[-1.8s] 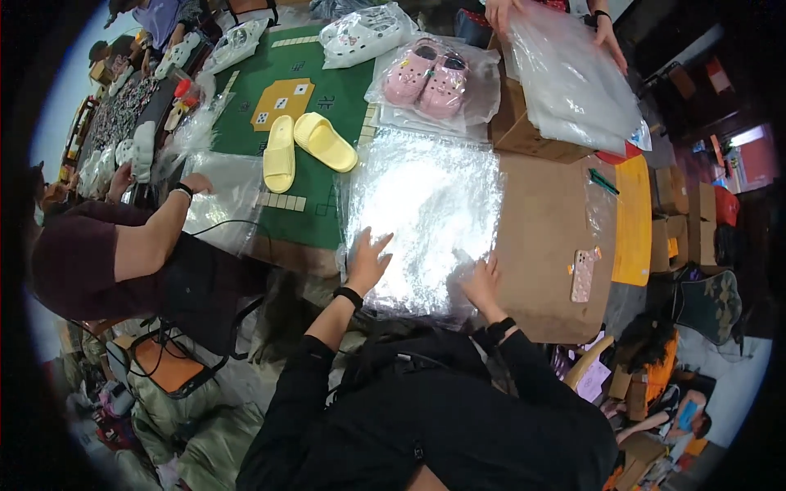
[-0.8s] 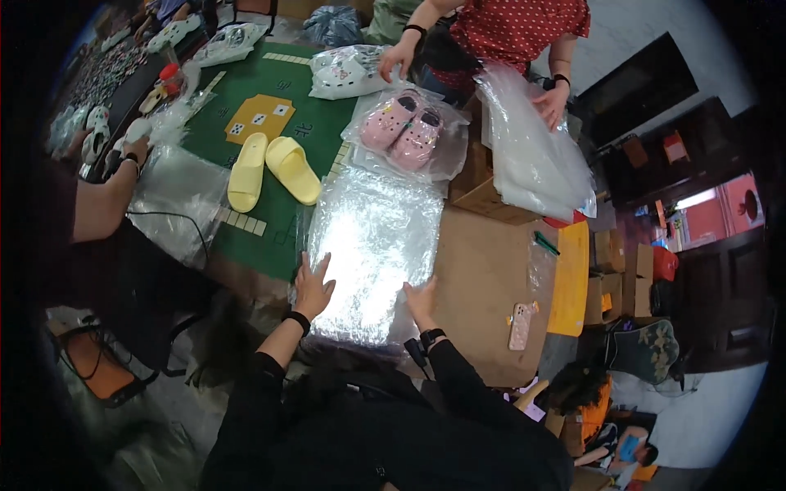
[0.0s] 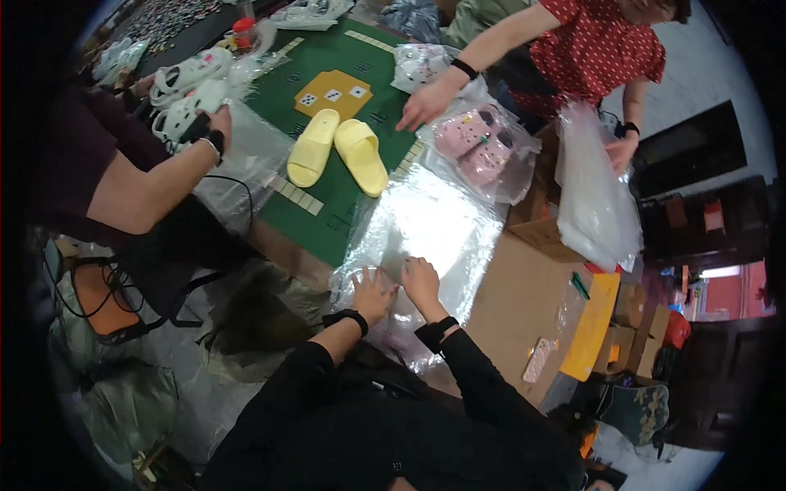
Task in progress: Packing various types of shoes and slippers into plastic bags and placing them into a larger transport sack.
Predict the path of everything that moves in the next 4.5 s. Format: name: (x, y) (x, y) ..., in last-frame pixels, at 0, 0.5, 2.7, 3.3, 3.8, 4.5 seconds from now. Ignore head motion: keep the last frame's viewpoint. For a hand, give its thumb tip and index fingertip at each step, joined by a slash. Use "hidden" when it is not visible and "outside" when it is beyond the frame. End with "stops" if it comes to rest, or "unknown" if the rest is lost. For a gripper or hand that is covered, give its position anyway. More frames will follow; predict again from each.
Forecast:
bagged pair of pink clogs: (474, 145) (474, 145) (474, 145) (478, 142) (480, 142) (426, 140)
clear plastic bag: (421, 258) (427, 251) (424, 265) (417, 262) (417, 263) (407, 269)
left hand: (392, 305)/(396, 285) (390, 295)/(388, 275) (384, 290)/(404, 255) (385, 283)/(402, 263) stops
right hand: (406, 269)/(410, 262) (346, 277)/(349, 265) (475, 215)/(483, 214) (490, 155)/(486, 166) (488, 159)/(491, 165) (460, 162)/(461, 149)

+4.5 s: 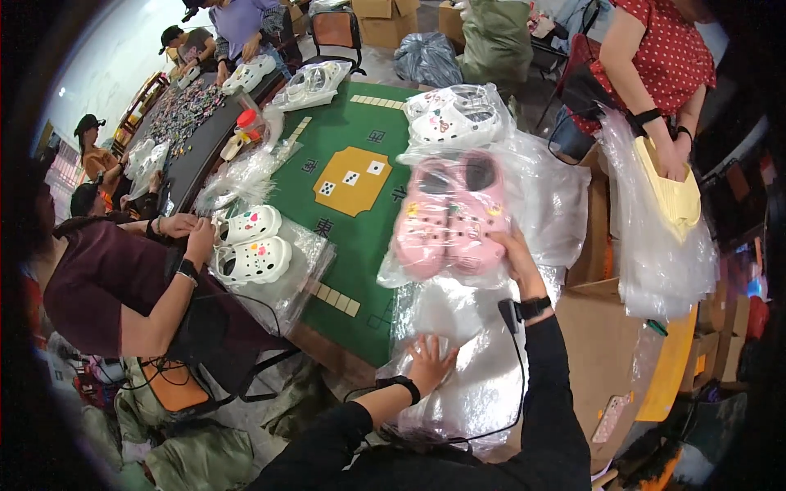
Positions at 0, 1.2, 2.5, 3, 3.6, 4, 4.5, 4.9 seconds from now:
bagged pair of pink clogs: (451, 215) (371, 148) stops
clear plastic bag: (461, 350) (474, 345) (456, 350) (462, 358) (467, 337) stops
left hand: (442, 368)/(455, 346) (448, 367)/(456, 351) (396, 375)/(397, 345) (420, 405)/(431, 391) (409, 409)/(422, 391) stops
right hand: (493, 235)/(494, 214) (446, 329)/(446, 310) (500, 364)/(508, 366) (450, 400)/(449, 384) (443, 397)/(441, 385) (443, 395)/(441, 385) (441, 394)/(444, 388) (441, 395)/(444, 392)

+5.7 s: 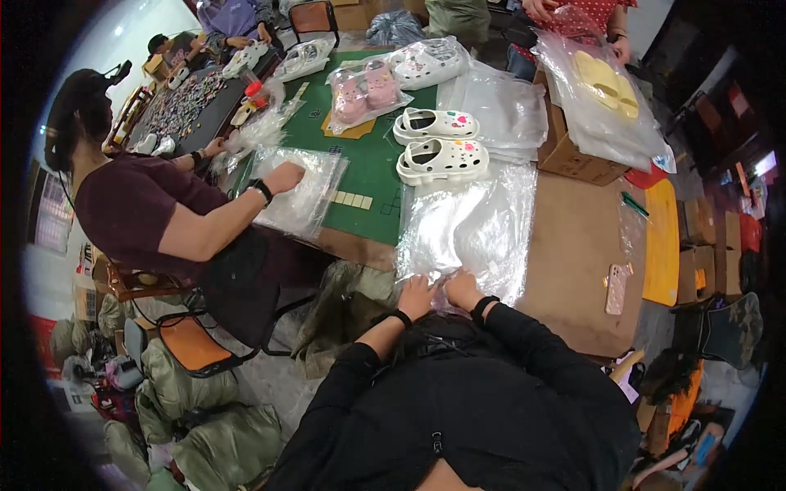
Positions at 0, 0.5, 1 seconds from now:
left hand: (431, 298)/(437, 282) (427, 285)/(444, 260) (426, 282)/(443, 266)
right hand: (452, 290)/(454, 287) (452, 296)/(454, 293) (500, 163)/(500, 164)

